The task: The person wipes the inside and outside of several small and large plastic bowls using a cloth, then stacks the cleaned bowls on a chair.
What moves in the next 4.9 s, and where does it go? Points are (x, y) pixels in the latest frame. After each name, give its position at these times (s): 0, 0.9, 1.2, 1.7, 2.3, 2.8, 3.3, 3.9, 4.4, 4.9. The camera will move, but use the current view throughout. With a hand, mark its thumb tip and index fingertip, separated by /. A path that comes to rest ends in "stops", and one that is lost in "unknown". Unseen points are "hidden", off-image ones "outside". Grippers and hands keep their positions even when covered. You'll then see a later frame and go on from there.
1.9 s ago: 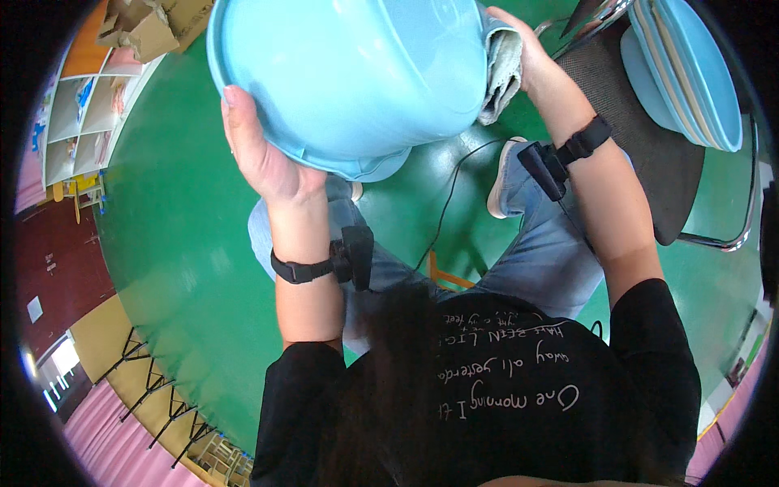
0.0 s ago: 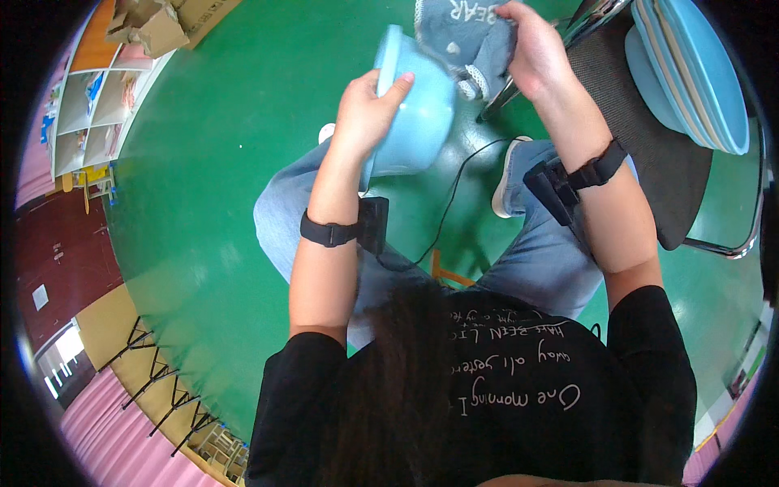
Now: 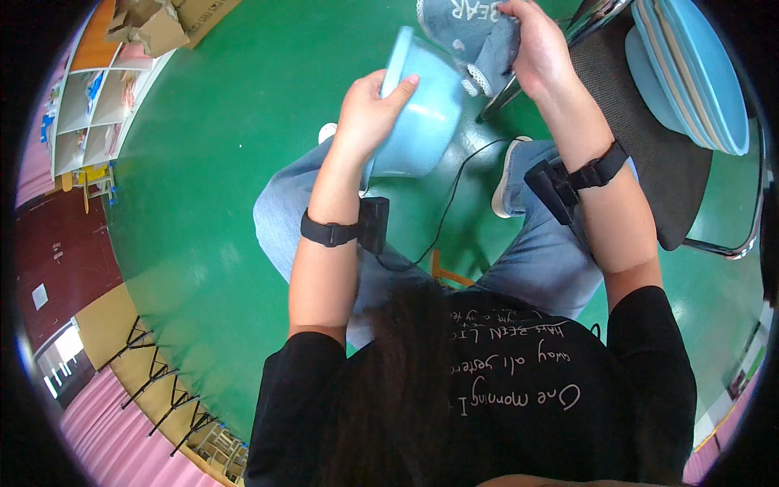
light blue plastic bowl: (417, 107) (412, 124) (404, 106) (398, 113) (404, 128) (400, 130) (401, 120) (429, 117) (412, 113) (412, 112)
blue-gray cloth: (471, 39) (447, 48) (467, 50) (420, 61) (453, 110) (451, 126) (464, 105) (469, 115) (475, 96) (508, 85)
left hand: (421, 77)/(413, 87) (434, 106)/(417, 92) (433, 106)/(419, 90) (430, 109)/(416, 91) (421, 109)/(413, 94) (416, 94)/(401, 70) (394, 61)/(376, 49) (424, 69)/(416, 80) (396, 55)/(394, 73) (348, 50)/(350, 65)
right hand: (502, 4)/outside (470, 35)/(456, 1) (485, 50)/(451, 1) (445, 84)/(411, 20) (431, 75)/(416, 59) (407, 80)/(420, 85) (428, 50)/(436, 63) (425, 52)/(442, 64) (436, 37)/(455, 54) (467, 17)/(460, 43)

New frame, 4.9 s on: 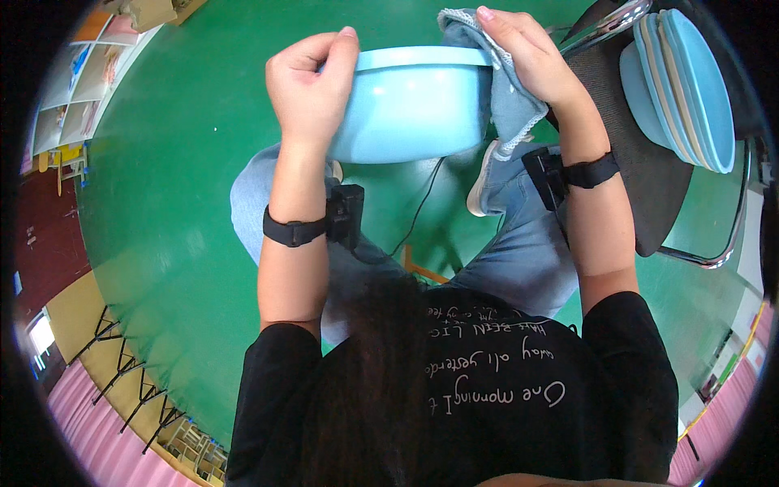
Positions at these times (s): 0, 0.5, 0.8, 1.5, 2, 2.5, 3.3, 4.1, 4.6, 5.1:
light blue plastic bowl: (409, 102) (413, 95) (412, 83) (449, 96) (437, 111) (432, 102) (419, 108) (433, 96) (430, 88) (423, 80)
blue-gray cloth: (509, 85) (536, 77) (550, 78) (508, 96) (498, 97) (527, 79) (496, 88) (527, 76) (553, 70) (585, 75)
left hand: (352, 31)/(351, 48) (296, 23)/(313, 43) (253, 30)/(273, 48) (377, 35)/(391, 36) (434, 82)/(417, 78) (382, 57)/(371, 77) (401, 49)/(391, 66) (365, 34)/(371, 47) (322, 33)/(332, 26) (262, 41)/(284, 39)
right hand: (479, 14)/(465, 38) outside/(500, 24) outside/(512, 1) (475, 24)/(490, 42) (462, 19)/(478, 49) outside/(514, 42) (468, 4)/(479, 40) outside outside outside

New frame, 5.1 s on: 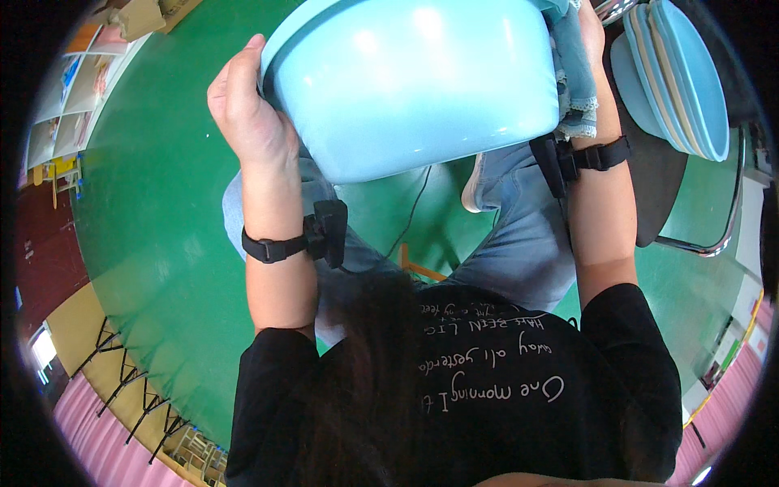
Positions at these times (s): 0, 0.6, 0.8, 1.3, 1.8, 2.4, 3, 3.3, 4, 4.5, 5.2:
light blue plastic bowl: (411, 79) (430, 54) (422, 41) (373, 36) (441, 69) (455, 86) (434, 83) (426, 82) (447, 84) (430, 81) (417, 77)
blue-gray cloth: (575, 67) (528, 63) (499, 62) (467, 59) (434, 51) (447, 58) (417, 76) (423, 90) (445, 64) (429, 84) (431, 54)
left hand: (249, 47)/(271, 44) (289, 24)/(286, 16) (337, 29)/(332, 39) (341, 50)/(333, 38) (385, 82)/(324, 43) (391, 113)/(378, 23) (380, 94)/(353, 28) (372, 93)/(346, 19) (393, 104)/(388, 17) (382, 91)/(375, 13) (371, 92)/(354, 24)
right hand: outside outside/(539, 23) (515, 17)/(527, 40) outside/(488, 4) (426, 43)/(448, 23) (443, 37)/(448, 19) (405, 123)/(381, 118) (420, 126)/(403, 123) (437, 35)/(444, 19) (401, 122)/(382, 110) (459, 13)/(457, 6)

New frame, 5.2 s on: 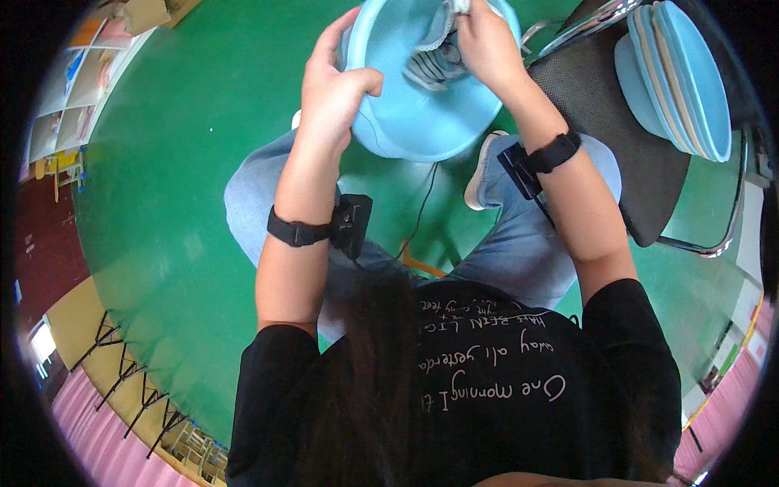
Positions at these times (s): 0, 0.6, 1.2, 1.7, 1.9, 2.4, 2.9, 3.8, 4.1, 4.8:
light blue plastic bowl: (428, 71) (398, 79) (377, 109) (381, 116) stops
blue-gray cloth: (438, 51) (443, 16) (443, 3) (443, 4) (442, 8) (364, 63) (373, 62) (380, 57) (382, 56) (400, 57)
large light blue plastic bowl: (696, 79) (696, 79) (696, 79) (696, 79) (696, 79) (704, 83) (698, 92) (715, 102) (729, 115) (682, 41)
left hand: (380, 86)/(364, 19) (354, 83)/(336, 79) (342, 140)/(343, 138) (333, 87)/(329, 91) outside (654, 3)/outside (648, 6)/outside (683, 21)/outside unknown
right hand: (466, 12)/(464, 5) outside outside outside outside (404, 5)/(401, 1) (406, 0)/(399, 0) (410, 4)/(406, 3) outside (442, 2)/outside

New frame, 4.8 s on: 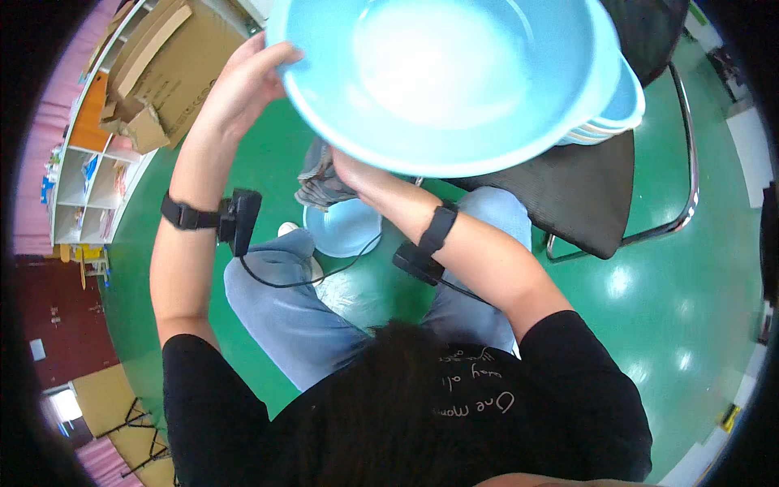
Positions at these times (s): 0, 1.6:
blue-gray cloth: (319, 178) (408, 122)
large light blue plastic bowl: (441, 61) (290, 163)
left hand: (305, 38)/(318, 28) (264, 176)/(259, 167)
right hand: (332, 126)/(326, 120) (436, 66)/(427, 60)

